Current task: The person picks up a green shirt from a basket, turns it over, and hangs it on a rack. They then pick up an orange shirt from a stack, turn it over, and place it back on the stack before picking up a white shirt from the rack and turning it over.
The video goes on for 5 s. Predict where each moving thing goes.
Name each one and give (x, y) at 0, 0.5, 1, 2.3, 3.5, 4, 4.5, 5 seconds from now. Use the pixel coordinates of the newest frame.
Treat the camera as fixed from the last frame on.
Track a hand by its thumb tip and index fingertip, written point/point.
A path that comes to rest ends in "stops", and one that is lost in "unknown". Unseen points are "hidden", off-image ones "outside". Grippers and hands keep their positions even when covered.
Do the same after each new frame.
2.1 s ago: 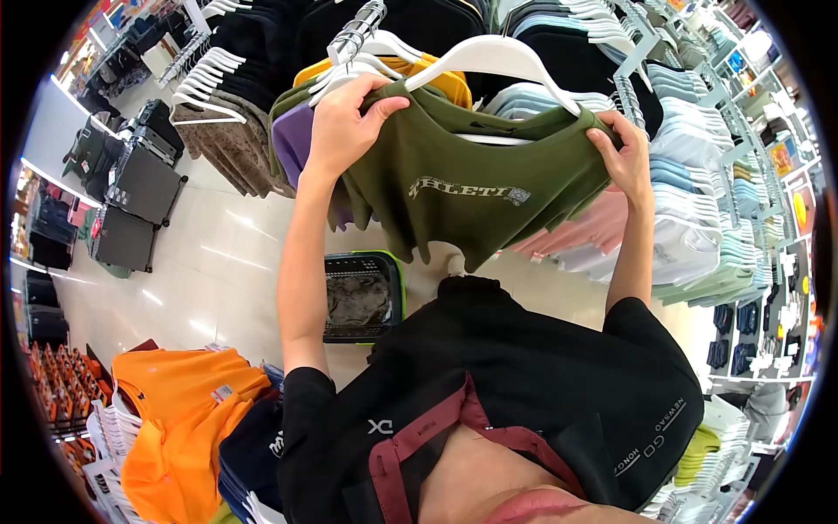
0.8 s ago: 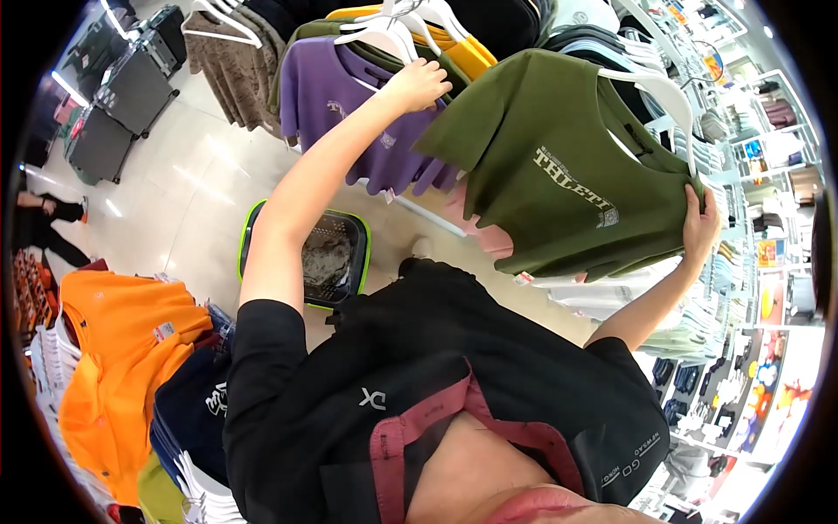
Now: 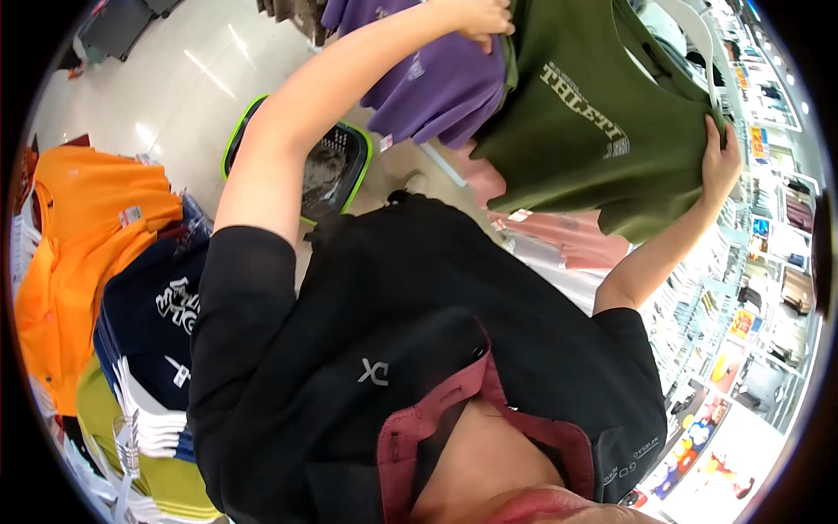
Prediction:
olive green printed T-shirt on hanger: (589, 111) (540, 71) (532, 89) (540, 83) stops
right hand: (713, 120)/(719, 119) (567, 26)/(576, 26) (529, 22)/(541, 26) (463, 133)/(466, 118) (423, 184)/(426, 173) (441, 198)/(443, 192) (385, 131)/(387, 132) (354, 109)/(356, 109)

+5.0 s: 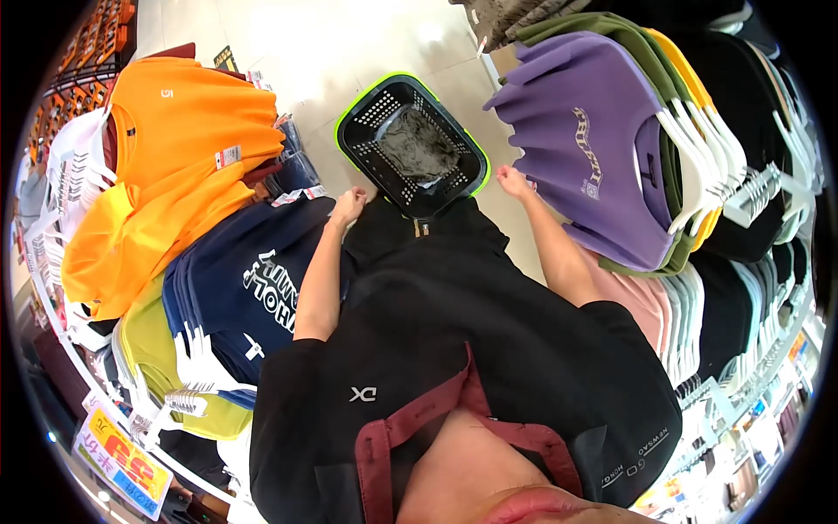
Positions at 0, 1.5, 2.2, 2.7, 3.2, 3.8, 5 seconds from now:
brown-green mottled shirt: (419, 147) (419, 147) (419, 147) (383, 89) (382, 81) (380, 71) (313, 74)
left hand: (366, 196)/(363, 194) (307, 100)/(297, 95) (301, 135)/(298, 147) (300, 127)/(295, 129) (303, 134)/(290, 126) (296, 130)/(287, 123) (339, 43)/(348, 57)
right hand: (498, 174)/(499, 171) (383, 67)/(386, 65) (393, 74)/(400, 73) (409, 89)/(423, 88) (409, 84)/(417, 83) (392, 75)/(393, 74) (221, 30)/(216, 19)

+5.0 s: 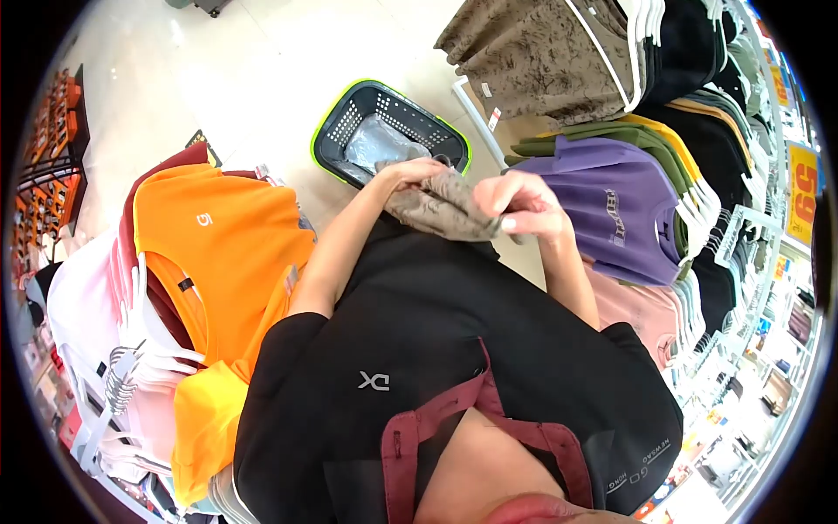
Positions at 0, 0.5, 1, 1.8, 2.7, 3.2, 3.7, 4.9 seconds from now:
brown-green mottled shirt: (443, 207) (476, 165) (442, 150) (418, 143) (496, 111) (487, 129) (500, 125) (449, 98)
left hand: (453, 169)/(453, 179) (472, 106)/(477, 106) (481, 113)/(480, 120) (354, 92)/(367, 91) (382, 75)/(422, 60) (368, 65)/(387, 59) (425, 89)/(384, 93) outside
right hand: (509, 230)/(493, 211) (508, 179)/(492, 165) (482, 79)/(443, 56) (519, 78)/(506, 69) (639, 80)/(628, 56) (640, 87)/(629, 63) (634, 78)/(620, 51) (533, 112)/(543, 92)

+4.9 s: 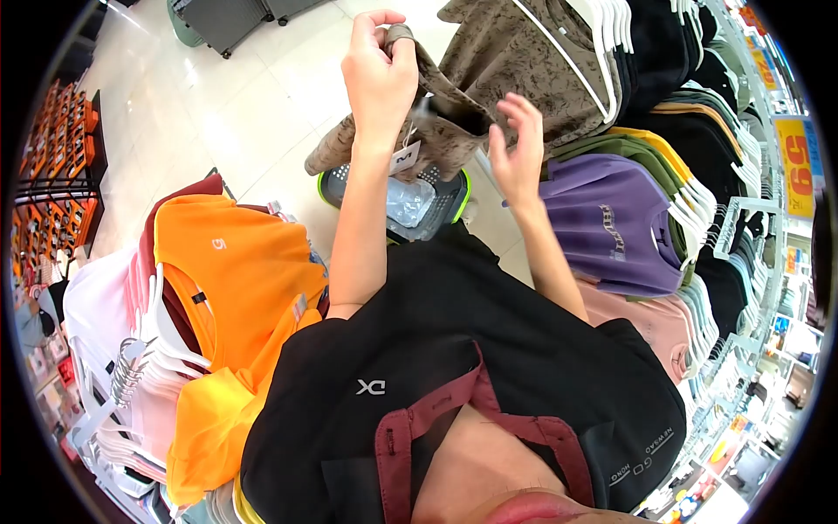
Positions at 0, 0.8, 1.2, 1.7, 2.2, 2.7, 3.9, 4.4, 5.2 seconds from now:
brown-green mottled shirt: (426, 124) (407, 123) (420, 118) (404, 116) (385, 121) (405, 117) (562, 218) (604, 250) (632, 272)
white clothes hanger: (579, 46) (579, 46) (579, 46) (579, 46) (558, 8) (583, 27) (656, 211) (685, 279) (710, 306)
left hand: (401, 38)/(401, 20) (372, 41)/(370, 22) (400, 57)/(402, 38) (387, 65)/(392, 40) (358, 54)/(360, 36) (378, 40)/(382, 26) (570, 149)/(569, 136) (614, 207)/(622, 193) (671, 214)/(658, 208)
right hand: (497, 127)/(503, 108) (429, 157)/(430, 151) (458, 130)/(450, 127) (406, 137)/(407, 135) (583, 65)/(609, 51) (614, 83)/(613, 92) (667, 253)/(666, 250) (622, 254)/(621, 248) (632, 295)/(640, 287)

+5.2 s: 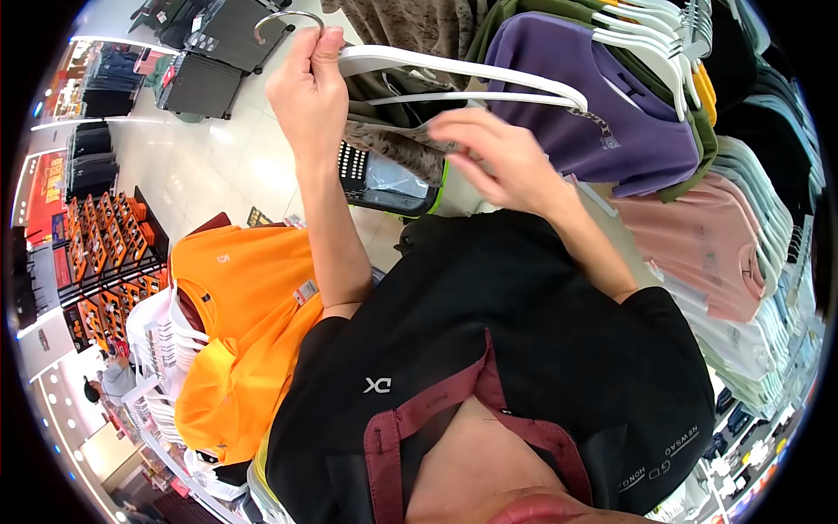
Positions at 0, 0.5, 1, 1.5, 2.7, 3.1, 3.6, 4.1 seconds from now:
brown-green mottled shirt: (393, 124) (378, 143) (428, 161) (436, 141) (465, 108) (465, 109) (463, 111) (451, 102)
white clothes hanger: (380, 65) (304, 103) (345, 96) (328, 90) (426, 9) (459, 21) (448, 32) (425, 31)
left hand: (337, 30)/(332, 40) (238, 81)/(244, 87) (255, 64)/(260, 69) (261, 66)/(265, 67) (362, 67)/(349, 55) (392, 68)/(377, 55) (386, 80)/(370, 74) (366, 80)/(353, 76)
right hand: (457, 157)/(439, 136) (489, 159)/(469, 148) (529, 165)/(523, 157) (529, 102)/(527, 88) (559, 50)/(560, 22) (526, 53)/(528, 26) (540, 62)/(541, 31) (555, 61)/(557, 42)

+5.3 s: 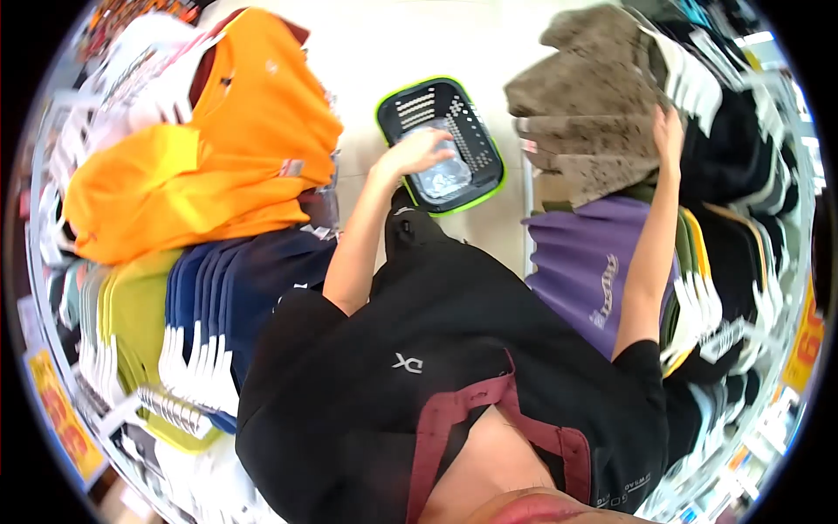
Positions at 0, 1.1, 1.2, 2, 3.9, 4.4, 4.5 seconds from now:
brown-green mottled shirt: (596, 118) (574, 84) stops
left hand: (452, 155)/(450, 138) (405, 77)/(401, 72) (373, 58)/(367, 54) (324, 247)/(315, 243) unknown
right hand: (656, 104)/(667, 105) (509, 187)/(509, 190) (508, 153)/(508, 155) (190, 114)/(183, 113) unknown

